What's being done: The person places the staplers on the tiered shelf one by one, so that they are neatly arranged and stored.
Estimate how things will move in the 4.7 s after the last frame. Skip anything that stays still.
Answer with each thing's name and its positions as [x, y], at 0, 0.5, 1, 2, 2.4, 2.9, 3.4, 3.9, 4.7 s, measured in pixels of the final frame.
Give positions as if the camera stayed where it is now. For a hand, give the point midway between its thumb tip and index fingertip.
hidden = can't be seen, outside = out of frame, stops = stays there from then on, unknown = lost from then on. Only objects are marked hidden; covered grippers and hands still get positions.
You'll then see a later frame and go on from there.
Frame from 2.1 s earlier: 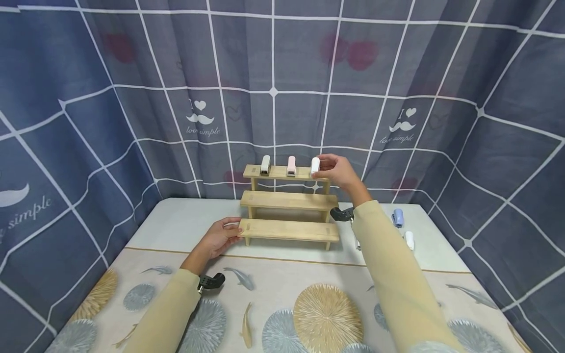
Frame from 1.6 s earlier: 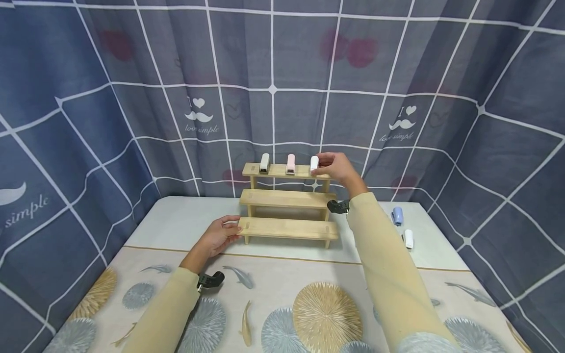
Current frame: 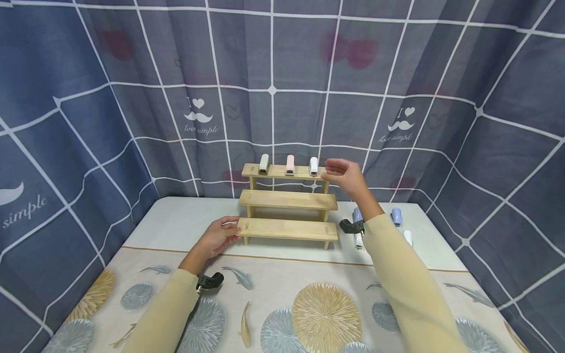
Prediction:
right hand: [323, 168] [340, 183] [355, 207] [387, 237] [401, 237] [406, 237] [404, 239] stops

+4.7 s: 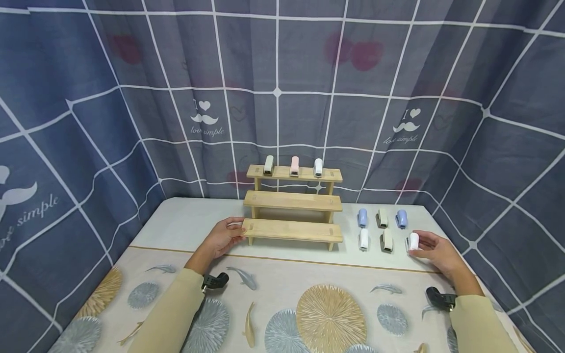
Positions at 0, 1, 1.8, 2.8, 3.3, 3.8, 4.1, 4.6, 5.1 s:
white mini stapler: [413, 242] [403, 241] [382, 241] [340, 234] [318, 228] [290, 215] [279, 206] [270, 196] [267, 193]
right hand: [411, 245] [401, 243] [382, 243] [339, 236] [315, 229] [287, 216] [275, 208] [265, 197] [262, 194]

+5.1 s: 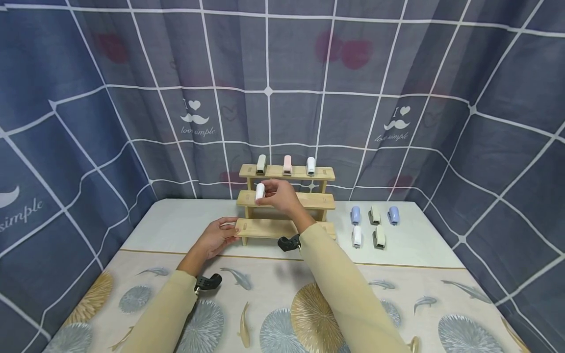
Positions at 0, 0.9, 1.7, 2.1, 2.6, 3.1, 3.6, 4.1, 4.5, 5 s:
right hand: [255, 194] [255, 193] [262, 194] [273, 201] [303, 217] [339, 226] [369, 227] [381, 231] [379, 234] [379, 235]

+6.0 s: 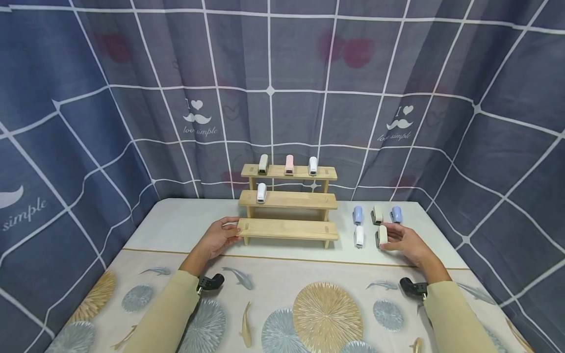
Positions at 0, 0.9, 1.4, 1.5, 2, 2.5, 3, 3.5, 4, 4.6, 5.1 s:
cream mini stapler: [381, 236] [381, 235] [375, 238] [372, 238] [357, 236] [338, 230] [322, 217] [306, 205] [294, 194] [288, 192] [288, 193]
right hand: [381, 237] [381, 237] [375, 240] [372, 240] [357, 238] [336, 231] [320, 219] [304, 206] [290, 195] [284, 192] [284, 194]

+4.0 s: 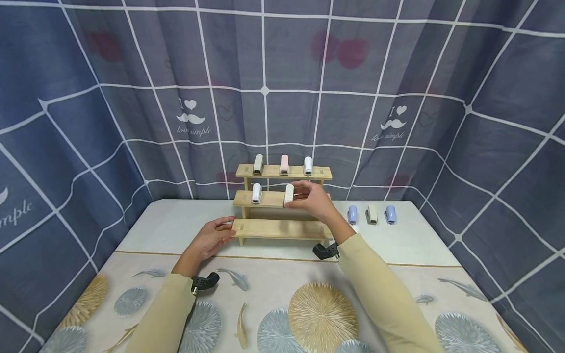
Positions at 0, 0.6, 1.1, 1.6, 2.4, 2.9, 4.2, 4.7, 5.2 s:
right hand: [286, 195] [279, 193] [279, 194] [280, 195] [289, 194] [305, 201] [352, 219] [351, 231] [351, 235]

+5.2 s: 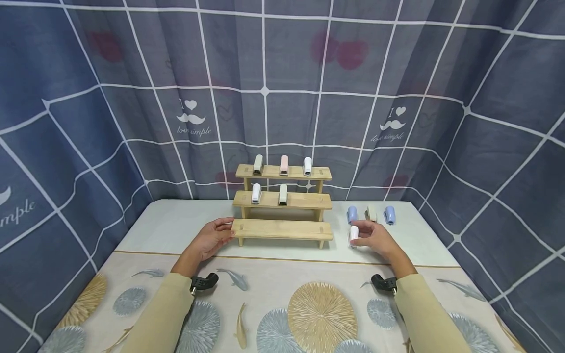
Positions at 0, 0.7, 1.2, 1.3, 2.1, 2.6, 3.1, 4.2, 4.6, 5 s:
white mini stapler: [354, 234] [353, 235] [353, 234] [353, 235] [353, 232] [351, 232] [346, 228] [325, 213] [318, 206] [312, 199]
right hand: [350, 235] [351, 236] [351, 237] [351, 237] [351, 235] [350, 235] [346, 230] [323, 214] [316, 207] [309, 199]

